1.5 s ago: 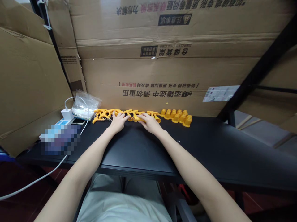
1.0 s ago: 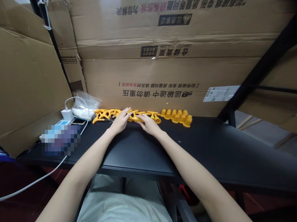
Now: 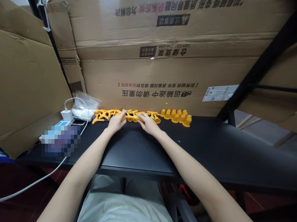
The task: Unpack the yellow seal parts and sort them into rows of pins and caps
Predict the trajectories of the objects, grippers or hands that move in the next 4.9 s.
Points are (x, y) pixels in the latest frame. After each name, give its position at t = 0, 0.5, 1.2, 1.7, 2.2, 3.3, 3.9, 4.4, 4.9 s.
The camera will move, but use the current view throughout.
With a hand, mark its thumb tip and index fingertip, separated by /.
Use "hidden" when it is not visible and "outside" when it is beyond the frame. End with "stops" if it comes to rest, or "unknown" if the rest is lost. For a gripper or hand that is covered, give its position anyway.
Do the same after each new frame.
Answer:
yellow T-shaped seal pin: (124, 115) (125, 116) (125, 115) (125, 115) (125, 115) (125, 115) (125, 116) (125, 116) (137, 106)
yellow flared seal cap: (136, 117) (136, 117) (136, 116) (137, 114) (136, 114) (135, 116) (135, 117) (135, 117) (148, 109)
left hand: (126, 120)/(127, 111) (122, 119)/(123, 114) (123, 119)/(124, 114) (124, 118)/(124, 113) (126, 119)/(124, 114) (126, 118)/(125, 115) (126, 121)/(124, 115) (126, 121)/(125, 114) (119, 121)/(121, 117)
right hand: (138, 120)/(133, 114) (138, 120)/(136, 115) (139, 118)/(138, 115) (141, 114)/(139, 111) (138, 118)/(137, 111) (137, 118)/(137, 114) (137, 118)/(137, 116) (138, 117)/(138, 118) (146, 110)/(150, 107)

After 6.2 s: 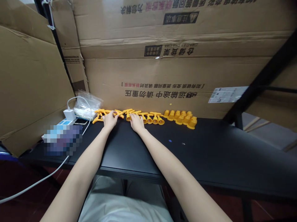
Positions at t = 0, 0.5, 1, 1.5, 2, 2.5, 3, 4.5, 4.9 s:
yellow T-shaped seal pin: (112, 113) (112, 108) (113, 108) (114, 112) (115, 112) (116, 112) (116, 113) (126, 115) (127, 115)
yellow flared seal cap: hidden hidden hidden hidden hidden hidden (168, 115) (139, 118) (138, 118)
left hand: (118, 115)/(117, 114) (113, 112)/(109, 106) (115, 109)/(109, 106) (118, 112)/(112, 107) (120, 112)/(115, 108) (119, 112)/(115, 109) (118, 111)/(117, 110) (128, 122)/(123, 108) (125, 120)/(126, 114)
right hand: (131, 120)/(128, 115) (131, 120)/(129, 115) (132, 118)/(130, 114) (171, 117)/(172, 110) (174, 117)/(173, 114) (174, 117)/(174, 115) (169, 119)/(169, 115) (140, 121)/(138, 116) (138, 121)/(136, 116)

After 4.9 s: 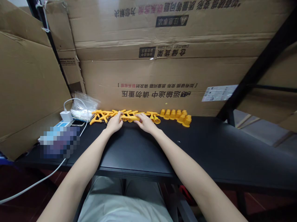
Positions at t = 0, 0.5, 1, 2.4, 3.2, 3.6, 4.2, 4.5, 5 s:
right hand: (135, 121)/(133, 116) (134, 121)/(134, 113) (134, 119)/(135, 115) (140, 108)/(136, 121) (135, 116)/(136, 116) stops

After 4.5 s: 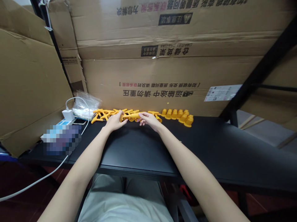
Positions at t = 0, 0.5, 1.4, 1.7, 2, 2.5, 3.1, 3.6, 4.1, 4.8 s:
yellow T-shaped seal pin: (125, 116) (125, 116) (141, 105) (143, 106) (140, 106) (156, 107) (157, 111) stops
yellow flared seal cap: (135, 115) (135, 116) (152, 108) (145, 114) (142, 114) (159, 112) (157, 116) stops
yellow T-shaped seal pin: hidden hidden hidden hidden hidden (110, 113) (112, 107) (104, 109) (107, 111) (110, 112)
left hand: (127, 120)/(124, 115) (126, 121)/(124, 116) (120, 122)/(119, 118) (118, 122)/(118, 119) (114, 120)/(116, 120) (113, 115)/(115, 111) (112, 111)/(110, 105) (112, 110)/(104, 107) (113, 111)/(107, 107) (112, 110)/(109, 109)
right hand: (138, 114)/(137, 116) (137, 114)/(137, 116) (150, 106)/(154, 107) (143, 116)/(143, 111) (143, 117)/(140, 111) (157, 114)/(158, 107) (155, 118)/(155, 114) (170, 114)/(170, 108) (179, 121)/(180, 119) (143, 114)/(144, 108)

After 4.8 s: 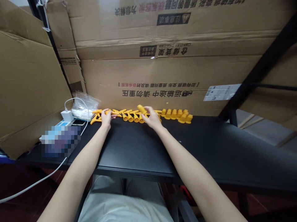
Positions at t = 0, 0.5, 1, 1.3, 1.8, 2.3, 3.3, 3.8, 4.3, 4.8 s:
yellow T-shaped seal pin: (109, 112) (112, 113) (120, 114) (123, 115) stops
yellow flared seal cap: (142, 109) (134, 117) (134, 116) (135, 115) (135, 116) (136, 116) (137, 115) (136, 116) (137, 116) (135, 115)
left hand: (111, 111)/(108, 109) (113, 110)/(109, 110) (121, 114)/(119, 111) (120, 121)/(122, 116) (121, 121)/(122, 117) (121, 119)/(122, 115) (122, 119)/(123, 115) (122, 119)/(123, 115) (123, 119)/(124, 115) (124, 119)/(123, 115)
right hand: (142, 114)/(143, 108) (135, 121)/(132, 116) (135, 120)/(132, 115) (137, 119)/(134, 113) (137, 118)/(135, 113) (138, 111)/(137, 115) (138, 111)/(138, 119) (136, 119)/(138, 115) (140, 109)/(141, 122) (137, 117)/(136, 113)

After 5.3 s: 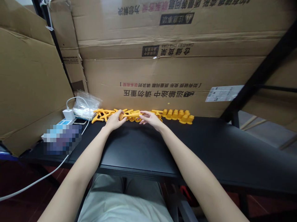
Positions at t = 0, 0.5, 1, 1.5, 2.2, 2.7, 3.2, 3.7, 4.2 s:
yellow T-shaped seal pin: (126, 115) (126, 115) (126, 115) (126, 114) (127, 115) (139, 104) (150, 110) (154, 111) (153, 112)
yellow flared seal cap: (136, 114) (136, 114) (136, 115) (136, 114) (137, 115) (149, 107) (151, 116) (158, 114) (155, 116)
left hand: (126, 118)/(124, 115) (126, 117)/(124, 115) (125, 116)/(124, 115) (125, 116)/(123, 114) (126, 117)/(124, 113) (125, 116)/(123, 107) (126, 117)/(125, 110) stops
right hand: (138, 115)/(138, 112) (138, 115)/(138, 113) (137, 114)/(138, 114) (136, 110)/(139, 117) (138, 111)/(138, 117) (151, 105)/(152, 107) (149, 117)/(149, 113) (153, 114)/(158, 109) (156, 114)/(155, 113)

